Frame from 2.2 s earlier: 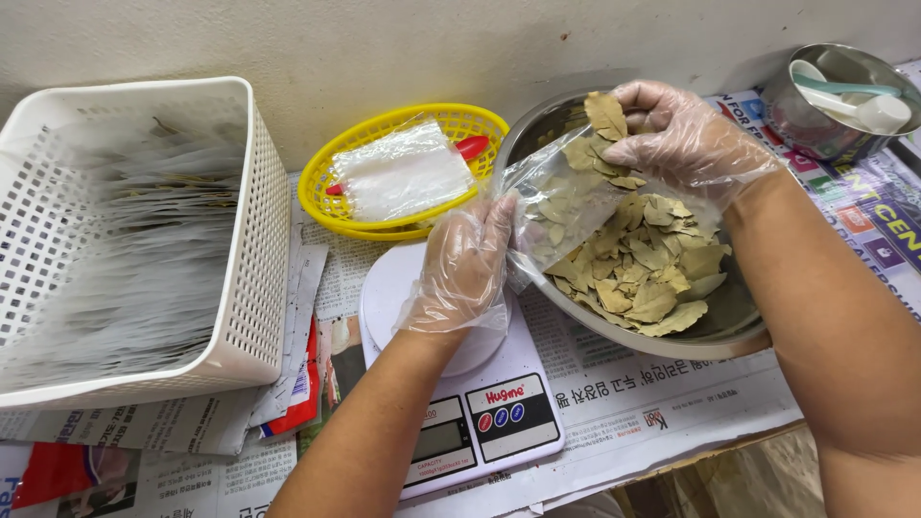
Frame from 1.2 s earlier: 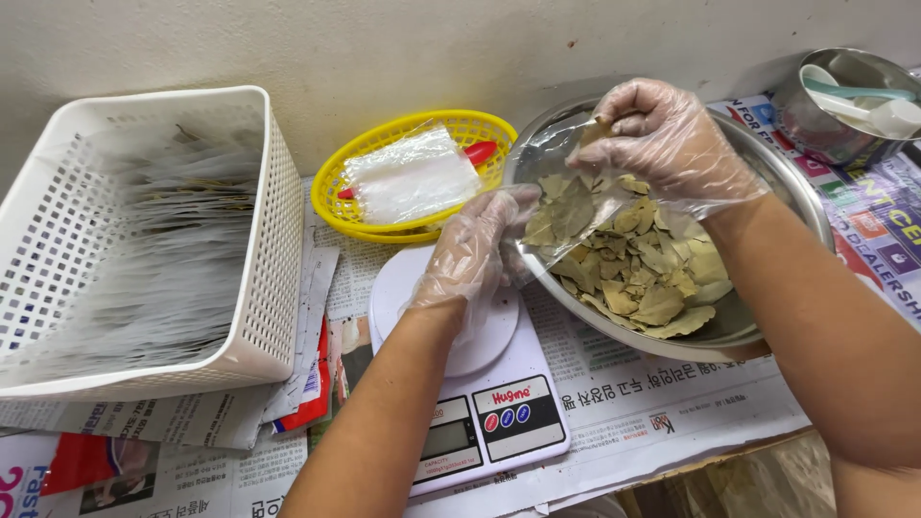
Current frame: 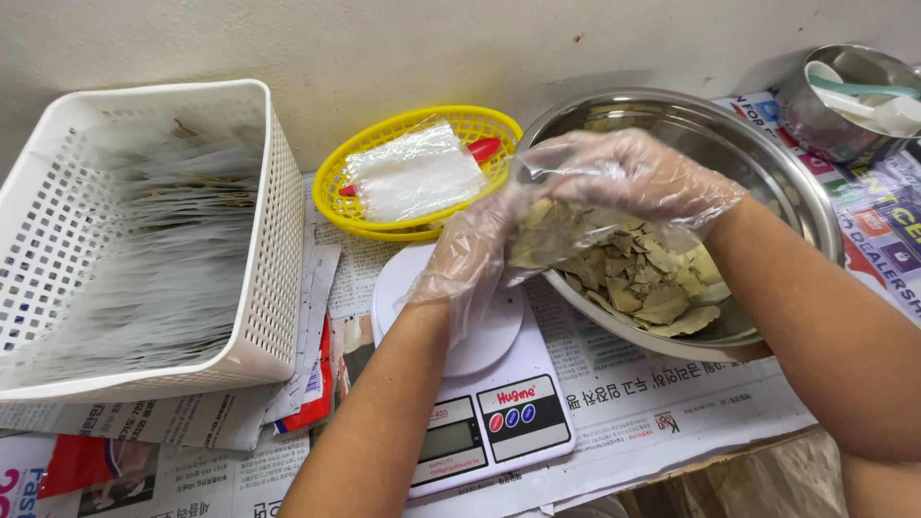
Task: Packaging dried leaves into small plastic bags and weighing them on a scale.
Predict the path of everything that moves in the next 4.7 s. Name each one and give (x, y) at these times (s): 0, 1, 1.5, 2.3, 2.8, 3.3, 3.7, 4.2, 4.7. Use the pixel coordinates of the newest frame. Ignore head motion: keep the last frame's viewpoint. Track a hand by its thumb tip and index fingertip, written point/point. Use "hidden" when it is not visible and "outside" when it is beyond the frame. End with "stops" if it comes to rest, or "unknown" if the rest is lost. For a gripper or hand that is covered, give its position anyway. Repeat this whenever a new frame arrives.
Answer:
small clear plastic bag: (558, 216) (526, 136) (549, 140) (569, 158) (559, 159) (546, 167) (542, 179) (550, 176) (535, 166)
handful of dried bay leaves: (547, 230) (516, 166) (525, 180) (556, 192) (542, 199) hidden hidden hidden hidden
left hand: (541, 216)/(536, 195) (469, 172)/(512, 155) (536, 201)/(529, 178) (555, 226)/(554, 186) (561, 230)/(556, 188) (555, 220)/(547, 182) (554, 224)/(548, 186) (541, 214)/(534, 171) (506, 187)/(502, 172)
right hand: (547, 198)/(544, 204) (577, 267)/(544, 229) (599, 222)/(581, 210) (595, 164)/(586, 166) (567, 113)/(577, 100) (581, 126)/(584, 118) (552, 179)/(558, 170) (587, 178)/(587, 172) (576, 262)/(576, 239)

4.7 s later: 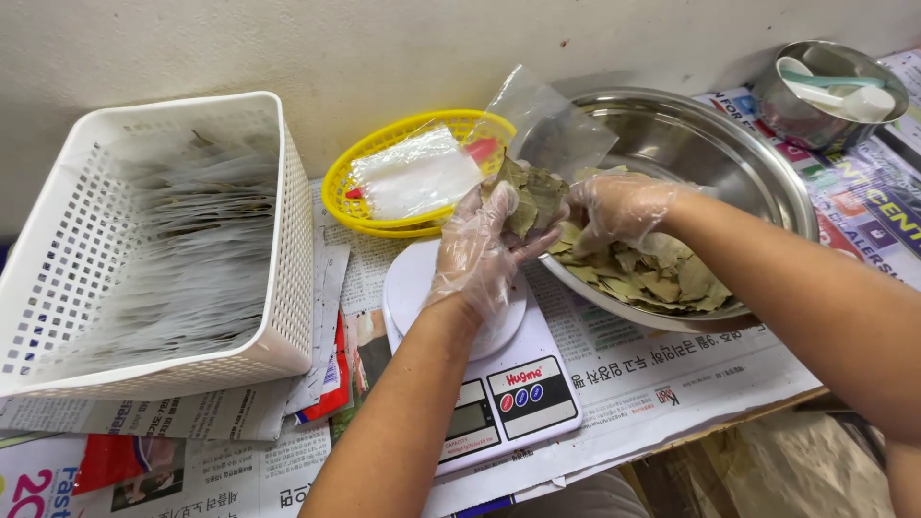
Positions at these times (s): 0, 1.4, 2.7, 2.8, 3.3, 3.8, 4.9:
few dried bay leaves: hidden (636, 103) (512, 155) (515, 156) (505, 155) hidden hidden
left hand: (510, 181)/(504, 168) (524, 194)/(526, 179) (525, 194)/(532, 179) (533, 198)/(537, 179) (530, 198)/(535, 180) (501, 180)/(502, 168) (502, 188)/(518, 173)
right hand: (577, 251)/(576, 230) (641, 123)/(634, 130) (545, 118)/(540, 113) (546, 121)/(540, 122) (557, 125)/(543, 109) (548, 216)/(546, 193) (623, 68)/(622, 52)

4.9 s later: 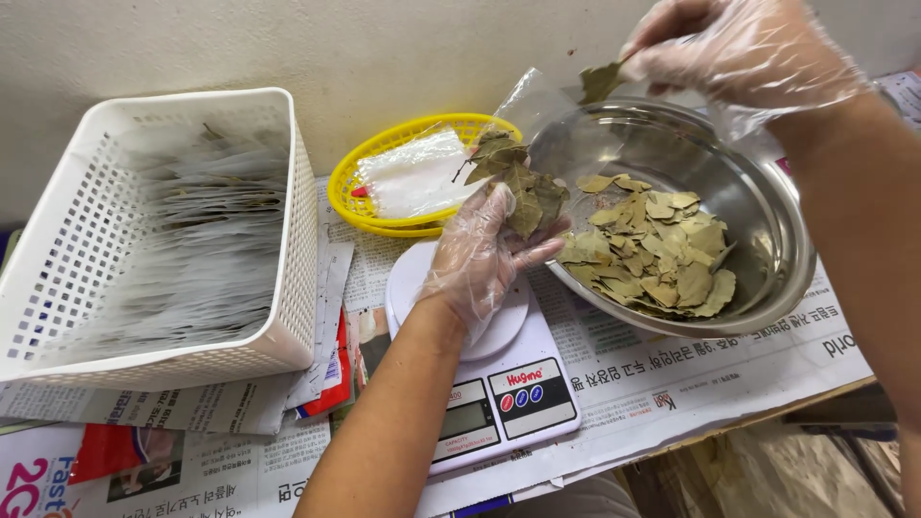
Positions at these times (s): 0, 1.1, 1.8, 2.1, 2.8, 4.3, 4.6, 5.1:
small clear plastic bag: (524, 161) (510, 166) (448, 300) (448, 300) (448, 300) (111, 52) (155, 112) (200, 151)
left hand: (506, 191)/(522, 176) (515, 195)/(521, 174) (390, 239)/(363, 181) (412, 242)/(336, 178) (438, 280)/(391, 225) (401, 241)/(316, 190) (398, 245)/(319, 192) (381, 249)/(350, 196)
right hand: (629, 76)/(629, 60) (559, 150)/(527, 80) (470, 235)/(454, 195) (477, 204)/(492, 201) (479, 198)/(493, 204) (173, 29)/(133, 27) (223, 93)/(176, 115) (199, 147)/(217, 149)

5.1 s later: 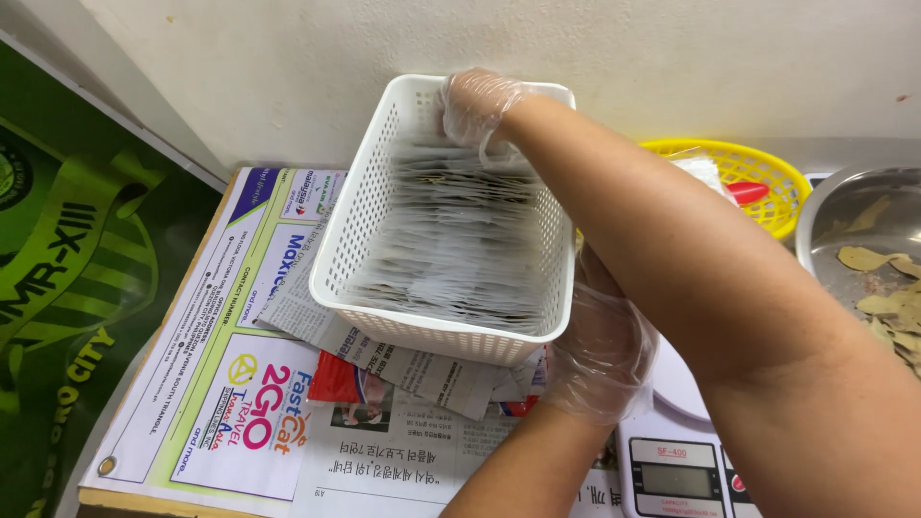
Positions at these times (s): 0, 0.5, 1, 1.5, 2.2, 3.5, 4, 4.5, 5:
small clear plastic bag: hidden hidden hidden hidden hidden (659, 192) (880, 208) (875, 317) (846, 320)
large steel bowl: (878, 273) (878, 273) (878, 273) outside outside outside stops
left hand: (625, 272)/(622, 214) (655, 282)/(666, 242) (726, 355)/(778, 327) (862, 436)/(899, 410) (873, 339)/outside (654, 195)/(646, 168) (865, 241)/(868, 236) (842, 255)/(829, 272) (844, 278)/(816, 296)

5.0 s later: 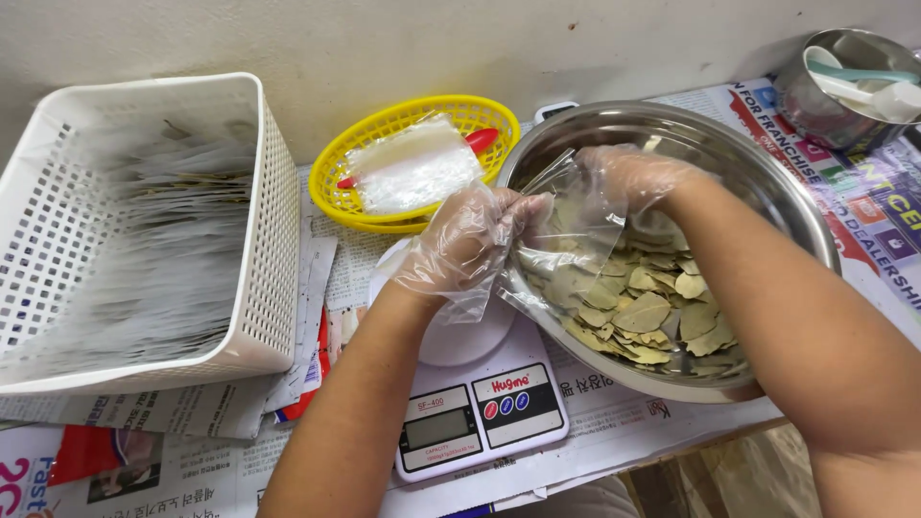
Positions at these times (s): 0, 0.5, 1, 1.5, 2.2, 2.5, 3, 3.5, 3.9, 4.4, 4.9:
small clear plastic bag: (558, 242) (569, 243) (569, 225) (573, 222) (568, 242) (565, 215) (569, 219) (567, 223) (561, 219) (547, 198) (561, 202)
handful of dried bay leaves: hidden (625, 153) (623, 112) (624, 95) (563, 211) (556, 205) (562, 219) (562, 241) (558, 239) (550, 214) (557, 221)
left hand: (543, 204)/(537, 226) (548, 202)/(535, 255) (547, 193)/(543, 237) (544, 188)/(542, 232) (546, 185)/(537, 211) (545, 204)/(544, 202) (543, 222)/(547, 184) (553, 209)/(553, 181) (548, 200)/(551, 184) (507, 167)/(524, 162) (511, 171)/(531, 178)
right hand: (578, 230)/(575, 183) (622, 167)/(629, 141) (629, 128)/(642, 92) (623, 104)/(652, 87) (561, 205)/(555, 217) (576, 202)/(565, 193) (589, 184)/(570, 182) (575, 164)/(568, 140) (568, 150)/(551, 140) (586, 227)/(585, 208) (645, 69)/(654, 55)

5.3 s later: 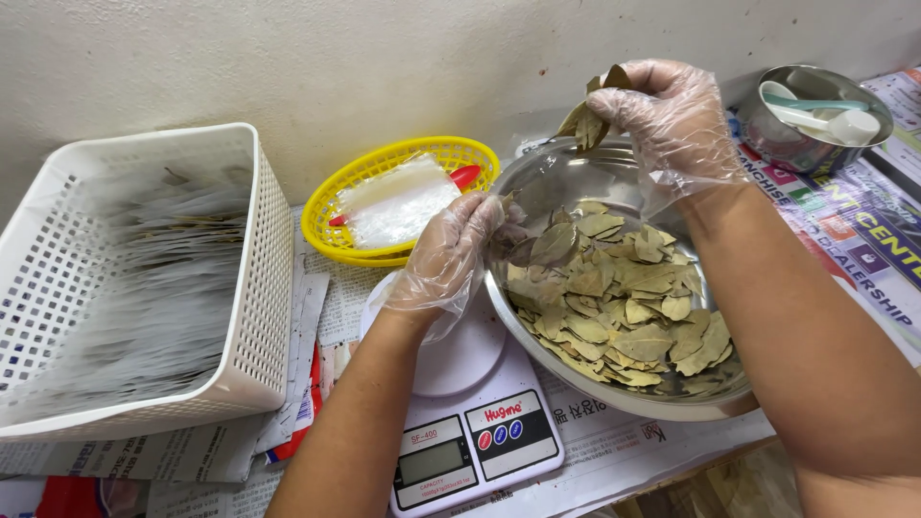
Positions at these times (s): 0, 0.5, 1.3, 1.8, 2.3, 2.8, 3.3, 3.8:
small clear plastic bag: (544, 223) (538, 227) (526, 208) (516, 208) (504, 202) (421, 294) (428, 326) (423, 328)
few dried bay leaves: (594, 112) (536, 199) (522, 222) (512, 214) hidden hidden hidden hidden
left hand: (497, 202)/(519, 214) (499, 202)/(514, 204) (472, 194)/(489, 191) (473, 196)/(493, 198) (486, 238)/(494, 230) (428, 285)/(356, 213) (354, 271)/(283, 217) (409, 302)/(317, 234)
right hand: (589, 100)/(599, 90) (525, 184)/(538, 185) (563, 130)/(568, 139) (543, 176)/(550, 153) (510, 156)/(512, 124) (417, 255)/(388, 243) (423, 259)/(416, 229) (447, 285)/(445, 267)

